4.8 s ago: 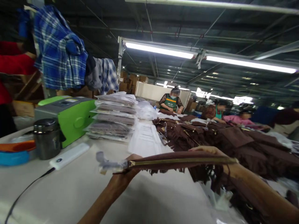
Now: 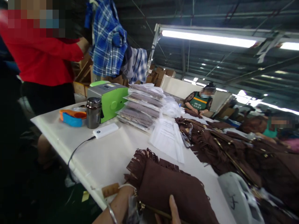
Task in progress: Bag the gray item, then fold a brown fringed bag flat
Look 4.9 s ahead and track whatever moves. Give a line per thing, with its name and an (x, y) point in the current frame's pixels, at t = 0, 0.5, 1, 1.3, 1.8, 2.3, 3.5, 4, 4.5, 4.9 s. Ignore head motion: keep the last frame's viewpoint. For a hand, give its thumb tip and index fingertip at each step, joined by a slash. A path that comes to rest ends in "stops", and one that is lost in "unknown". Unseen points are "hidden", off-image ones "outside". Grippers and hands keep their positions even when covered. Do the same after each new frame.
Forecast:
brown fringed bag: hidden (182, 201) (186, 202) (186, 200) (180, 199) (178, 198) (188, 202) (184, 202) (181, 203) (177, 199)

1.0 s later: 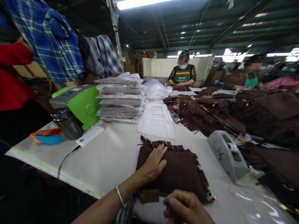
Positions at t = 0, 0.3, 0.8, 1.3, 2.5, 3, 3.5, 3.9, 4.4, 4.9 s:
brown fringed bag: (172, 172) (170, 172) (169, 171) (166, 172) (174, 171) (173, 173) (172, 174) (167, 172) (165, 174) (163, 170)
left hand: (164, 159)/(166, 146) (140, 166)/(142, 168) (132, 189)/(135, 178) (130, 183)/(135, 175) (183, 185)/(196, 180) unknown
right hand: (167, 198)/(164, 208) (154, 181)/(154, 186) (145, 184)/(144, 185) (154, 178)/(153, 174) outside/(210, 220) unknown

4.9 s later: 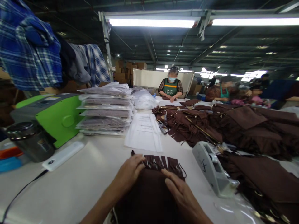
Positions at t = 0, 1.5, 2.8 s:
brown fringed bag: (150, 192) (153, 174) (159, 175)
left hand: (142, 168)/(146, 161) (153, 154)/(153, 153) (164, 156)/(162, 158)
right hand: (165, 179)/(160, 171) (156, 154)/(152, 152) (168, 155)/(165, 151)

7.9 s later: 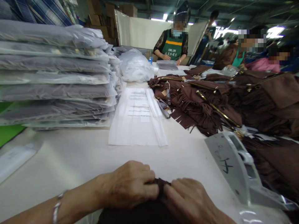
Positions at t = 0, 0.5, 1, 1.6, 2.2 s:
brown fringed bag: (149, 210) outside (156, 207) (158, 185) (161, 198)
left hand: (152, 195)/(153, 197) outside/(136, 169) outside/(136, 204) (123, 223)/(133, 193) (157, 201)/(174, 186)
right hand: (165, 194)/(168, 202) outside/(178, 188) (194, 209)/(196, 185) (180, 179)/(168, 171) (195, 160)/(183, 153)

